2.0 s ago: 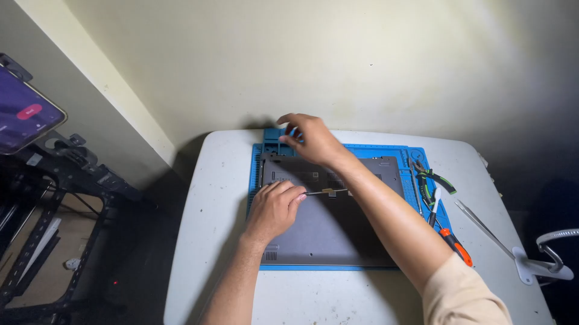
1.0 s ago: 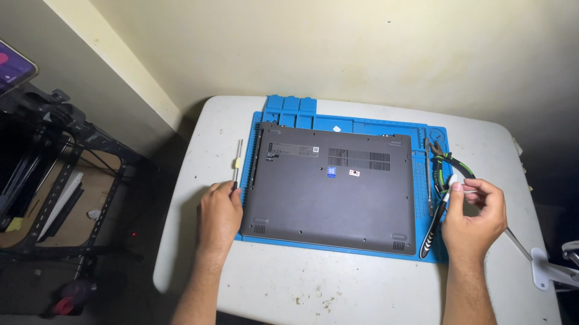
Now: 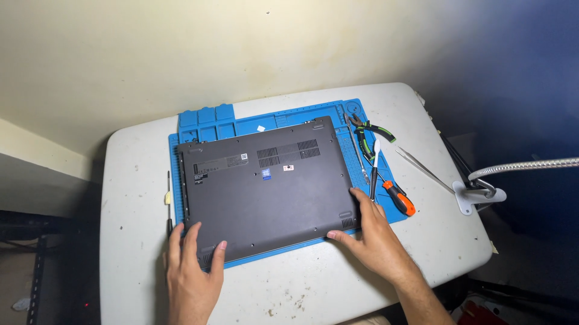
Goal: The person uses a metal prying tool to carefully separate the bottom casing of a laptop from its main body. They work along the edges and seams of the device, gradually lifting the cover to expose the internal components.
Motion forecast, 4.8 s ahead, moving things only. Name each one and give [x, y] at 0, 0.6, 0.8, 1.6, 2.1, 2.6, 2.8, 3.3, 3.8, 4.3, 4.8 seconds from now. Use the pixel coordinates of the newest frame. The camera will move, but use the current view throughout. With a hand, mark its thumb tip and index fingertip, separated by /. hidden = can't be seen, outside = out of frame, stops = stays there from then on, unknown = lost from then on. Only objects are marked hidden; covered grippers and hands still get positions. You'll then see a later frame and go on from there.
grey laptop: [269, 190] [272, 191] [277, 196] [277, 203] stops
flat metal prying tool: [356, 149] [356, 149] [356, 149] [347, 128] [362, 128] [373, 142] [299, 253] hidden hidden hidden [191, 277]
left hand: [222, 246]/[199, 225] [201, 236]/[183, 244] [203, 242]/[184, 252] [215, 250]/[198, 243] [219, 248]/[206, 243] [223, 260]/[211, 254] [279, 318]/[238, 269] [192, 296]/[201, 281] [219, 275]/[191, 262] [212, 272]/[195, 263] [205, 273]/[194, 264]
right hand: [330, 234]/[353, 190] [356, 184]/[363, 185] [360, 187]/[367, 189] [352, 149]/[362, 141] [361, 132]/[364, 138] [385, 129]/[378, 139] [310, 226]/[305, 233] [336, 260]/[349, 225] [326, 262]/[366, 217] [324, 263]/[362, 236] [327, 262]/[362, 239]

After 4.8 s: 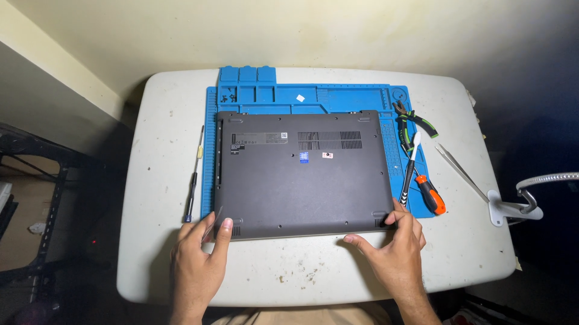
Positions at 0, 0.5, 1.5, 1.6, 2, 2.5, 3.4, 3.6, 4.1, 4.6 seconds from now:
grey laptop: [304, 173] [310, 176] [311, 177] [311, 177] [311, 177] [310, 175] [307, 176] [308, 175] [312, 173] [313, 165]
flat metal prying tool: [213, 226] [213, 228] [214, 234] [215, 232] [208, 238] [200, 247] [235, 258] [203, 285] [234, 314] [182, 265]
left hand: [228, 225]/[215, 215] [255, 247]/[236, 219] [235, 230]/[226, 221] [230, 228]/[227, 222] [221, 224]/[227, 219] [208, 218]/[222, 218] [226, 252]/[243, 243] [219, 285]/[250, 270] [247, 288]/[258, 278] [231, 227]/[201, 211]
right hand: [346, 240]/[386, 225] [354, 237]/[389, 212] [395, 200]/[405, 194] [397, 197]/[408, 199] [405, 193]/[410, 202] [427, 196]/[396, 196] [349, 244]/[375, 201] [328, 246]/[346, 207] [334, 236]/[334, 236] [342, 215]/[352, 216]

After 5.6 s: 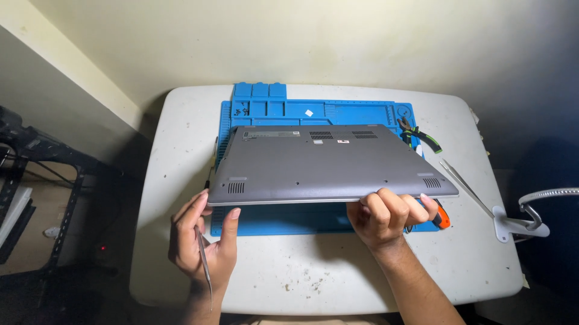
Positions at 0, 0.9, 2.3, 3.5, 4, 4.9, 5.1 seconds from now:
grey laptop: [324, 164] [324, 168] [321, 171] [326, 169] [325, 174] [325, 155] [328, 151]
flat metal prying tool: [204, 259] [178, 259] [171, 244] [269, 252] [292, 240] [300, 209] [296, 198]
left hand: [235, 210]/[205, 199] [209, 203]/[195, 196] [196, 205]/[203, 202] [284, 207]/[291, 207] [309, 212]/[300, 192] [319, 177]/[296, 164] [316, 166]/[296, 160]
right hand: [378, 207]/[371, 201] [370, 198]/[368, 206] [365, 205]/[367, 213] [362, 209]/[360, 214] [357, 213]/[355, 221] [320, 267]/[326, 239] [324, 259]/[327, 230]

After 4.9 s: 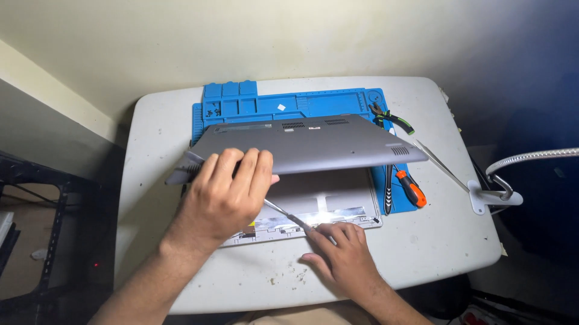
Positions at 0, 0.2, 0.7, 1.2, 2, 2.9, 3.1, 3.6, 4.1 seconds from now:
grey laptop: [294, 147] [295, 142] [295, 145] [291, 131] [296, 140] stops
flat metal prying tool: [267, 202] [262, 191] [226, 215] [164, 254] [227, 243] [241, 243] [243, 233] [266, 196] [277, 260]
left hand: [282, 168]/[259, 158] [279, 157]/[258, 154] [283, 171]/[266, 158] [158, 261]/[244, 231] [242, 197]/[254, 200] [243, 193]/[263, 199] [240, 190]/[265, 196] [234, 197]/[272, 188] [273, 207]/[279, 211]
right hand: [303, 258]/[307, 231] [306, 250]/[307, 221] [341, 158]/[323, 152] [315, 129]/[317, 124] [318, 151]/[314, 140] [323, 155]/[313, 145] [324, 157]/[313, 145] [324, 162]/[314, 148] [322, 163]/[314, 146]

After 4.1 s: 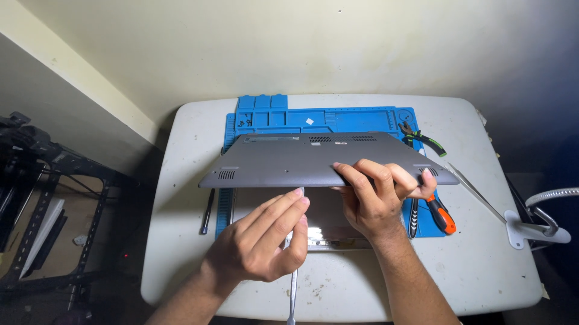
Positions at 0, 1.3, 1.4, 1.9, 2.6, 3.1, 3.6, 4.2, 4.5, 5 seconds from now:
flat metal prying tool: [295, 274] [195, 261] [194, 263] [183, 275] [164, 212] [146, 238] [287, 235] [269, 229] [247, 290] [307, 247]
left hand: [294, 221]/[300, 226] [225, 228]/[225, 233] [222, 230]/[222, 235] [215, 230]/[212, 235] [201, 205]/[209, 205] [178, 233]/[212, 228] [283, 192]/[296, 189] [286, 185]/[283, 188] [277, 260]/[260, 241] [362, 247]/[349, 245]
right hand: [346, 181]/[339, 164] [348, 191]/[334, 182] [345, 194]/[335, 177] [345, 195]/[336, 176] [344, 196]/[332, 173] [350, 192]/[339, 178] [328, 195]/[446, 180] [420, 179]/[418, 166] [406, 179]/[423, 171] [401, 186]/[426, 175]

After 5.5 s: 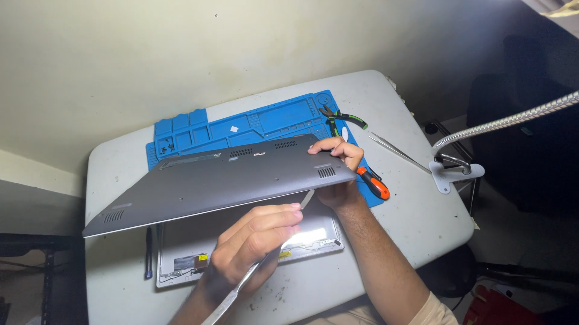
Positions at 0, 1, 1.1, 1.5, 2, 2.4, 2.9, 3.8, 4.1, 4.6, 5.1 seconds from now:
grey laptop: [235, 181] [233, 182] [233, 180] [231, 181] [232, 182] [231, 183] [232, 186] [222, 173] [231, 175] [224, 174] [214, 179]
flat metal prying tool: [253, 268] [264, 276] [264, 276] [277, 279] [289, 268] [284, 200] [232, 250] [75, 265] [109, 256] [104, 244] [101, 248]
left hand: [287, 240]/[297, 231] [292, 239]/[294, 236] [289, 240]/[295, 236] [299, 239]/[300, 237] [310, 229]/[313, 226] [308, 198]/[310, 194] [281, 230]/[281, 220] [97, 210]/[98, 200] [92, 211]/[109, 195] [77, 217]/[111, 198] [79, 218]/[109, 202]
right hand: [319, 170]/[335, 159] [318, 173]/[335, 159] [317, 173]/[335, 159] [321, 179]/[334, 159] [320, 170]/[334, 160] [310, 192]/[334, 162] [329, 178]/[334, 157] [331, 142]/[334, 128] [343, 147]/[344, 149] [292, 188]/[324, 147] [305, 189]/[330, 163]

